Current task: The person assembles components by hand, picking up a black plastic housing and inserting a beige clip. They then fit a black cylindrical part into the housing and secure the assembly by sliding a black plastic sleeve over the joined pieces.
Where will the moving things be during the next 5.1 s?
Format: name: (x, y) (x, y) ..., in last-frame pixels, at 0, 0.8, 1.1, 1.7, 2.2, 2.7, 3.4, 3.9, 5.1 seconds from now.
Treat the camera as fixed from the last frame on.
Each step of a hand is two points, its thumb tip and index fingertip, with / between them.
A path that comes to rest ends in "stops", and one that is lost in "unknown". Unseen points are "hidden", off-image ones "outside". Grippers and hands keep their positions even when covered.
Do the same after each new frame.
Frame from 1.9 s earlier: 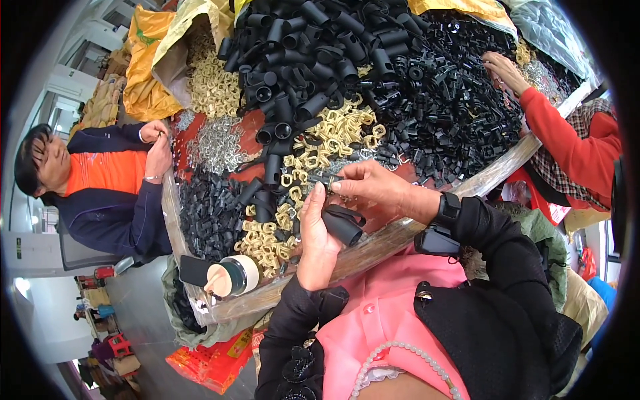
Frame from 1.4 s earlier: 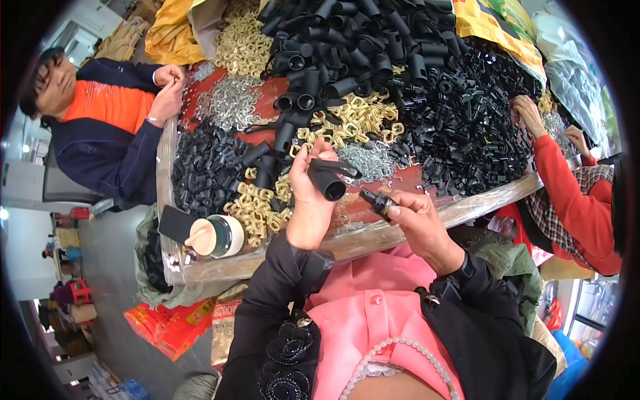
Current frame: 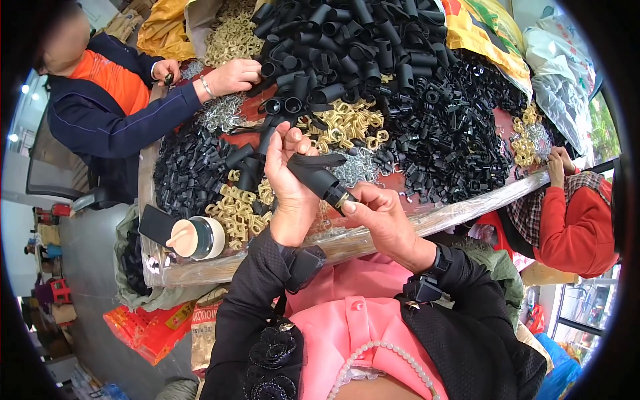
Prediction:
black plastic sleeve with strap: (314, 176) (314, 177) (315, 174) (317, 174) (324, 183) (338, 195) (324, 188) (349, 176) (380, 171)
left hand: (273, 134)/(285, 126) (270, 136)/(284, 131) (274, 137)/(292, 130) (291, 146)/(300, 136) (302, 151)/(311, 148) (316, 164)/(329, 161) (312, 170)/(322, 167) (324, 168)/(356, 168) (359, 174)/(379, 176)
right hand: (345, 204)/(344, 213) (350, 196)/(344, 208) (351, 191)/(349, 206) (348, 194)/(347, 207) (341, 205)/(343, 201) (346, 223)/(338, 158) (329, 217)/(345, 149) (345, 191)/(355, 139) (370, 174)/(376, 137)

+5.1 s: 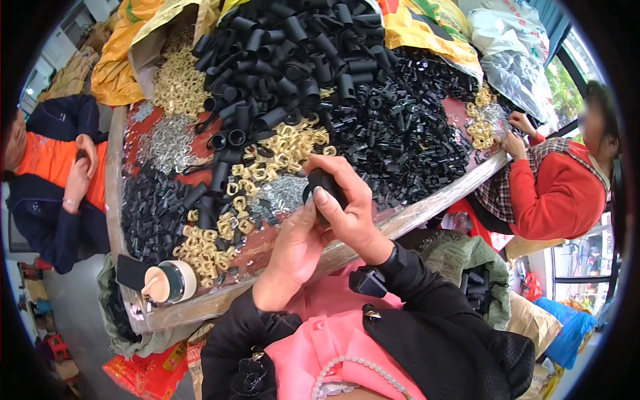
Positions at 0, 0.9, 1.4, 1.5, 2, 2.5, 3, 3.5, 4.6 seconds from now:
black plastic sleeve with strap: (325, 191) (302, 214) (289, 230) (287, 231) (266, 238) (227, 256) (231, 263) (233, 253) (231, 245)
left hand: (306, 198)/(327, 194) (304, 207)/(305, 192) (293, 228)/(292, 202) (295, 230)/(293, 204) (277, 237)/(272, 215) (238, 257)/(232, 234) (237, 265)/(226, 231) (248, 265)/(228, 231) (248, 253)/(221, 220)
right hand: (312, 197)/(314, 158) (299, 249)/(306, 167) (288, 270)/(291, 186) (287, 271)/(289, 189) (292, 277)/(285, 206) (298, 252)/(293, 203) (296, 257)/(286, 214) (298, 263)/(284, 221) (297, 262)/(288, 238)

